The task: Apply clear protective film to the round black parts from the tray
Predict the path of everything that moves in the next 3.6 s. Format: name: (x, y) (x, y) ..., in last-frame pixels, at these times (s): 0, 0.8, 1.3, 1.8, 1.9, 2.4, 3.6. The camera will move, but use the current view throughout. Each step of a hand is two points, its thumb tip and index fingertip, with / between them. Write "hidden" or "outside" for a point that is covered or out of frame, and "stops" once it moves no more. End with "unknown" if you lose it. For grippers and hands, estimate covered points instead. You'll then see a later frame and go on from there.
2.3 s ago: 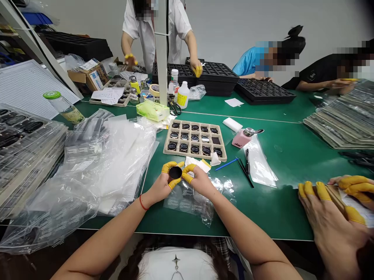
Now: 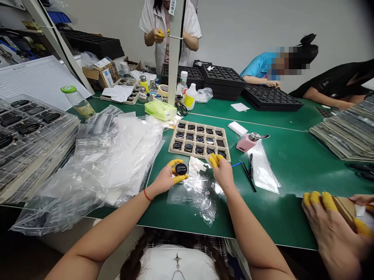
round black part: (181, 169) (184, 175) (184, 174) (184, 176) (184, 175) (182, 175) (220, 143)
white film pad with yellow edge: (210, 162) hidden hidden hidden hidden hidden (218, 174)
clear protective film piece: hidden (187, 171) (184, 175) (184, 176) (184, 175) (182, 175) (220, 143)
left hand: (186, 176)/(182, 163) (191, 183)/(190, 170) (188, 182)/(189, 170) (189, 183)/(189, 170) (190, 183)/(189, 170) (190, 182)/(188, 169) (166, 156)/(167, 144)
right hand: (209, 160)/(209, 163) (193, 172)/(187, 170) (191, 182)/(185, 178) (191, 174)/(186, 172) (192, 171)/(187, 170) (193, 183)/(185, 182) (227, 146)/(226, 148)

